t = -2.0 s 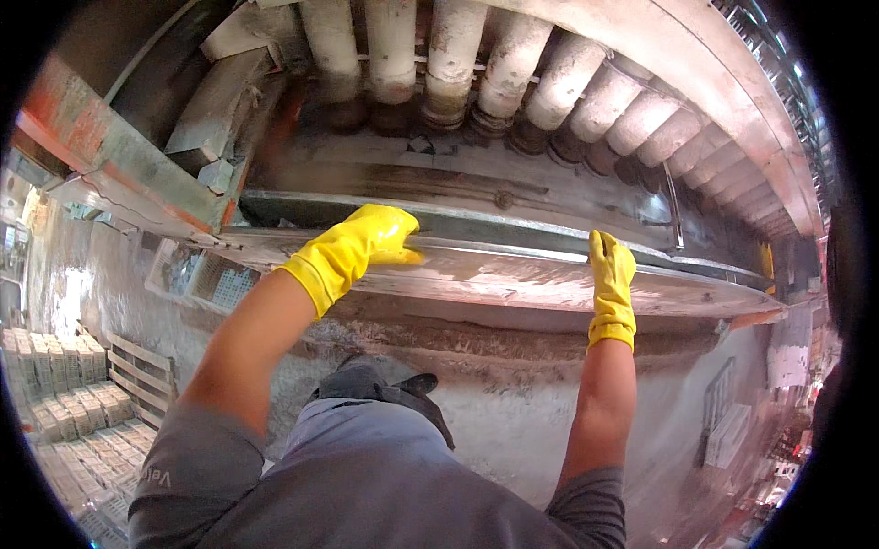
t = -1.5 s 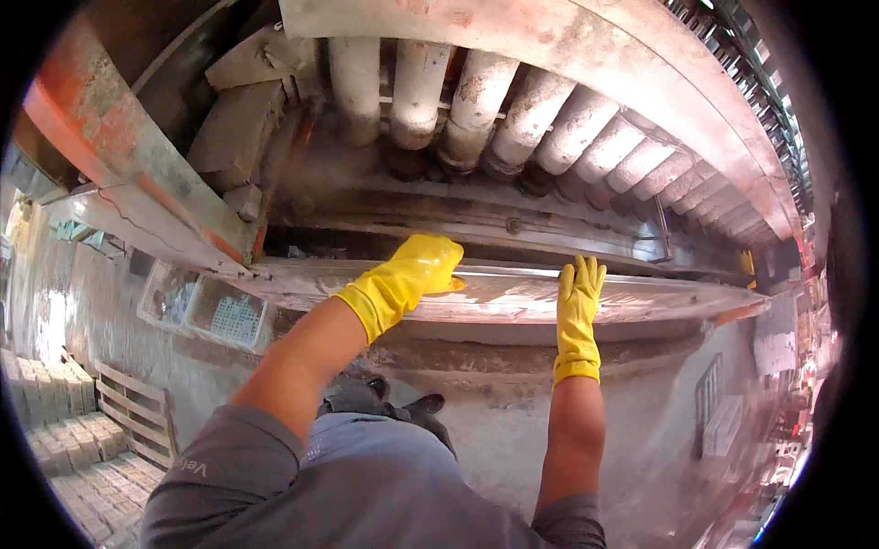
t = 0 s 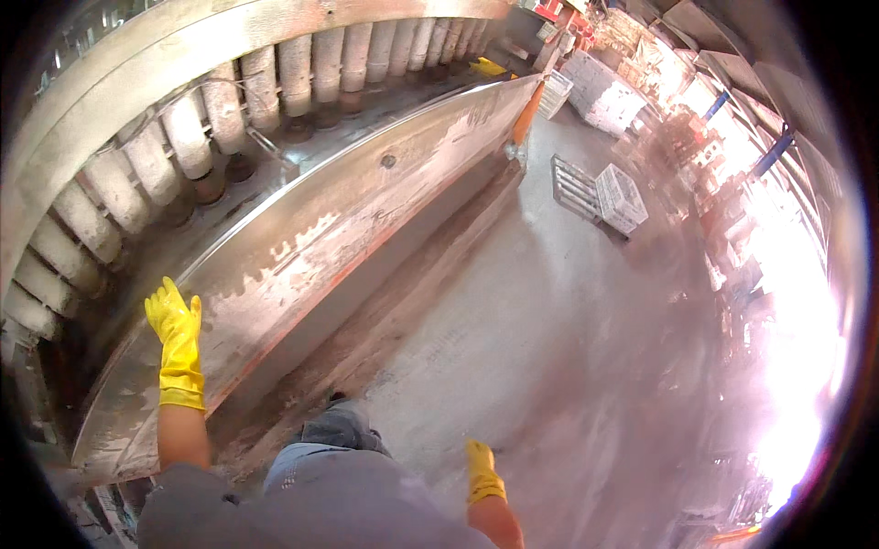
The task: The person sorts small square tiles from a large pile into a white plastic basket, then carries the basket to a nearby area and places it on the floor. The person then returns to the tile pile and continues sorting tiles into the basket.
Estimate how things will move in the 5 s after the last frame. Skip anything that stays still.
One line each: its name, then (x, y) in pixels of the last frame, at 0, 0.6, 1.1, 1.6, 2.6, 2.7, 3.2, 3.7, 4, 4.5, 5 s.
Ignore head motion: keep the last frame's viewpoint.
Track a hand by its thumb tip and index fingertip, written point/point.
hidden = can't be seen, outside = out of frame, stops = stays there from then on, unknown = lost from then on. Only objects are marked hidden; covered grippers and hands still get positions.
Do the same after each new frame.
left hand: (192, 300)/(164, 278) (296, 205)/(283, 168) (418, 140)/(416, 113) (398, 121)/(393, 106) (525, 123)/(524, 110) (529, 127)/(527, 114) (534, 104)/(527, 96) (483, 57)/(476, 53) (473, 67)/(463, 64) (481, 68)/(472, 66) (481, 63)/(474, 63)
right hand: (462, 442)/(467, 443) (515, 426)/(521, 421) (527, 363)/(529, 361) (579, 237)/(579, 244) (576, 234)/(577, 237) (588, 210)/(586, 217) (581, 164)/(580, 169) (572, 148)/(571, 150) (546, 93)/(547, 97) (486, 35)/(480, 34) (440, 2)/(434, 5)

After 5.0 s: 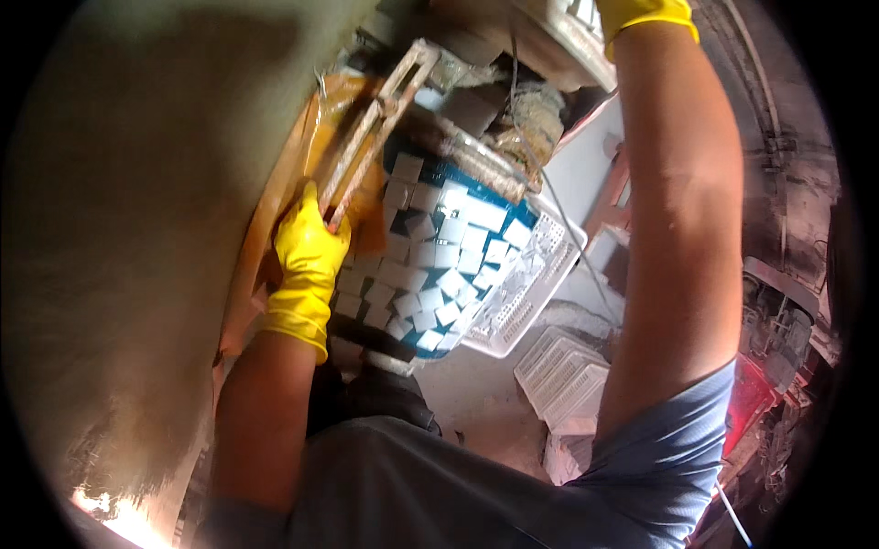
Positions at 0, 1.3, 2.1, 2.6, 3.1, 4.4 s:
black handheld air blower: hidden (418, 453) (406, 450) (397, 451) (397, 448) (453, 424)
left hand: (335, 215)/(311, 185) (343, 219)/(317, 180) (331, 227)/(304, 199) (322, 232)/(295, 206) (319, 229)/(292, 206) (322, 226)/(300, 209)

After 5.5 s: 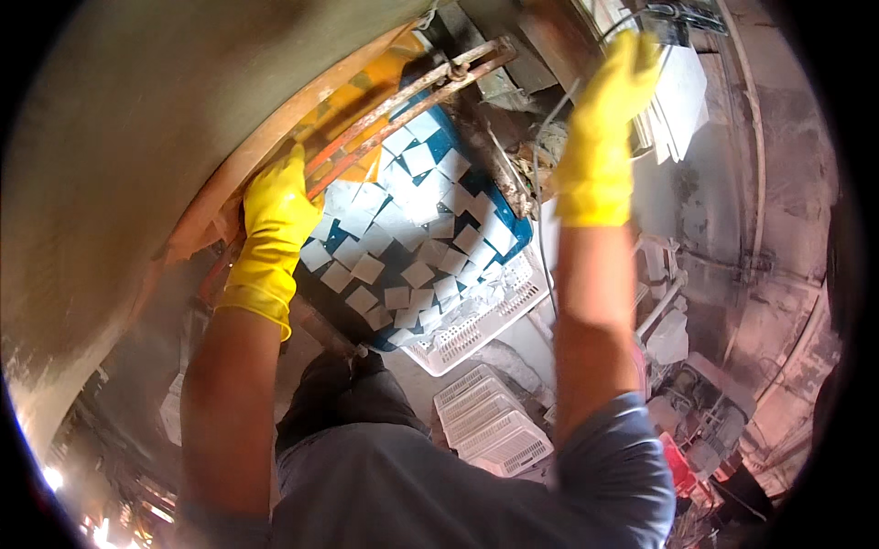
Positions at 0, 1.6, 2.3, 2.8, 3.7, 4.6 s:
flat yellow board: hidden hidden hidden hidden (451, 256) (531, 374)
pile of small square tiles: (405, 233) (414, 246) (429, 262) (460, 284) (466, 290) (466, 290)
left hand: (315, 190)/(299, 146) (358, 215)/(342, 180) (355, 217)/(337, 203) (420, 266)/(397, 252) (418, 281)/(401, 274) (449, 393)/(426, 387)
right hand: (622, 37)/(639, 33) (419, 141)/(427, 105) (409, 139)/(408, 94) (454, 207)/(453, 172) (503, 231)/(498, 217) (607, 359)/(609, 348)

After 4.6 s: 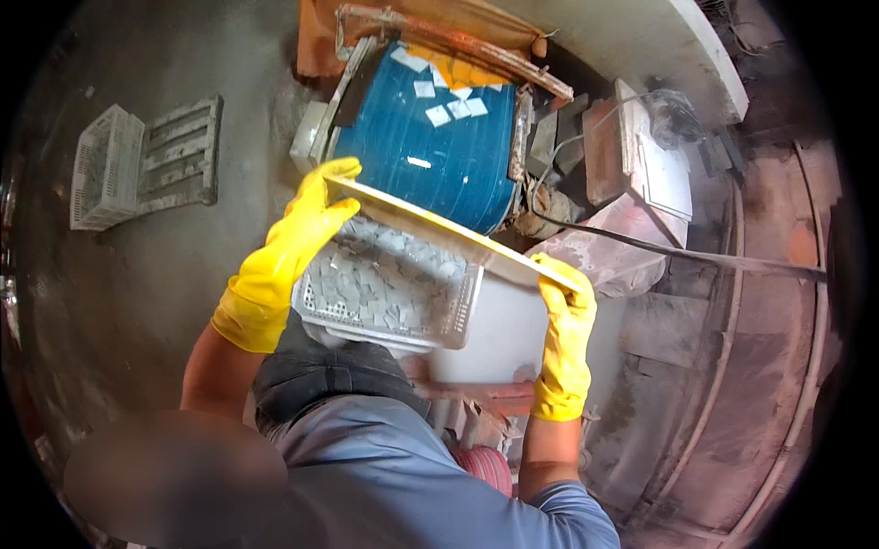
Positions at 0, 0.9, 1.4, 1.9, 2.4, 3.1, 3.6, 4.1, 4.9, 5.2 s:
flat yellow board: (453, 231) (502, 534) (456, 539) hidden hidden hidden hidden hidden hidden hidden
left hand: (350, 207)/(350, 169) (326, 266)/(340, 253) (341, 174)/(338, 145) (391, 133)/(382, 104) (388, 135)/(378, 106) (379, 132)/(374, 110) (386, 136)/(380, 111) (382, 146)/(393, 128) (251, 167)/(245, 167) (255, 172)/(249, 170)
right hand: (541, 284)/(549, 264) outside (439, 528)/(441, 534) (463, 149)/(485, 132) (419, 164)/(431, 133) (388, 133)/(396, 107) (402, 174)/(409, 156) (363, 86)/(402, 61) (399, 74)/(414, 60) (396, 79)/(404, 65)

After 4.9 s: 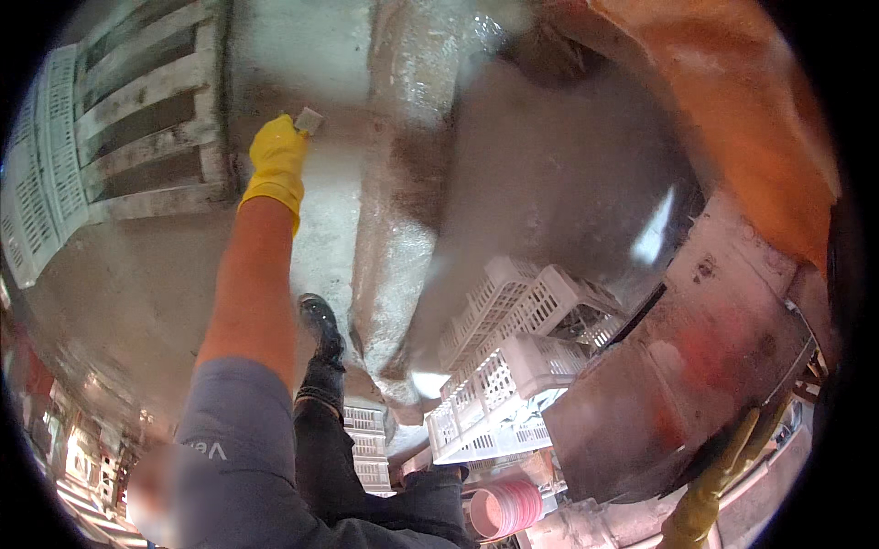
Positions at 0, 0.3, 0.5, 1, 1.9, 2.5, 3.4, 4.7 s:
white plastic basket: (501, 398) (501, 398) (501, 398) (501, 398) (501, 398) (520, 388) (477, 394) (519, 439)
pile of small square tiles: (538, 413) (538, 413) (538, 413) (538, 413) (538, 413) (538, 413) (496, 405) (504, 462)
single small square tile: (309, 121) (301, 124) (288, 140) (306, 134) hidden hidden hidden hidden
left hand: (305, 131)/(290, 126) (311, 127)/(298, 118) (297, 153)/(288, 147) (301, 164)/(294, 138) (467, 440)/(470, 420) (415, 401)/(404, 391) (388, 453)/(376, 444) (401, 421)/(394, 407)
right hand: (752, 418)/(778, 392) (742, 433)/(767, 405) (755, 411)/(777, 385) (748, 409)/(776, 386) (749, 411)/(773, 392) (558, 433)/(577, 421) (556, 383)/(556, 378) (582, 493)/(592, 484)

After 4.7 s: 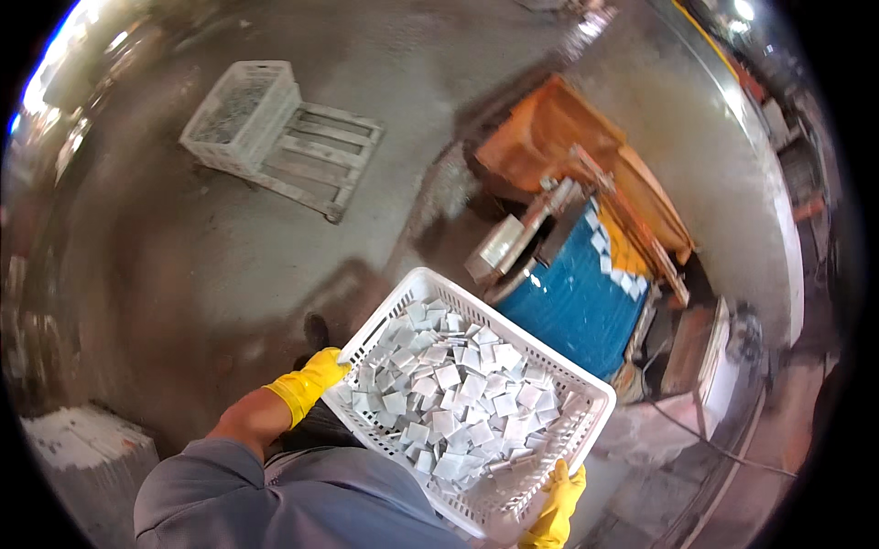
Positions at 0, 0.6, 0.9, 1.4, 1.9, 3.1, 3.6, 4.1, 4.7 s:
white plastic basket: (464, 398) (473, 402) (485, 402) (474, 406) (507, 427) (596, 472) (585, 468) (557, 466) (528, 532)
pile of small square tiles: (453, 391) (463, 392) (475, 388) (463, 386) (491, 392) (523, 438) (437, 390) stops
left hand: (349, 364)/(345, 358) (358, 390)/(348, 378) (375, 393)/(364, 383) (353, 389)/(345, 378) (415, 403)/(412, 390) (561, 524)/(559, 520) (541, 530)/(541, 521) outside/(502, 539) outside
right hand: (559, 458)/(567, 451) (566, 462)/(568, 459) (577, 460)/(579, 456) (577, 458)/(583, 445) (573, 466)/(586, 443) (671, 429)/(652, 421) (675, 413)/(653, 403) (668, 424)/(649, 409) outside/(593, 545)

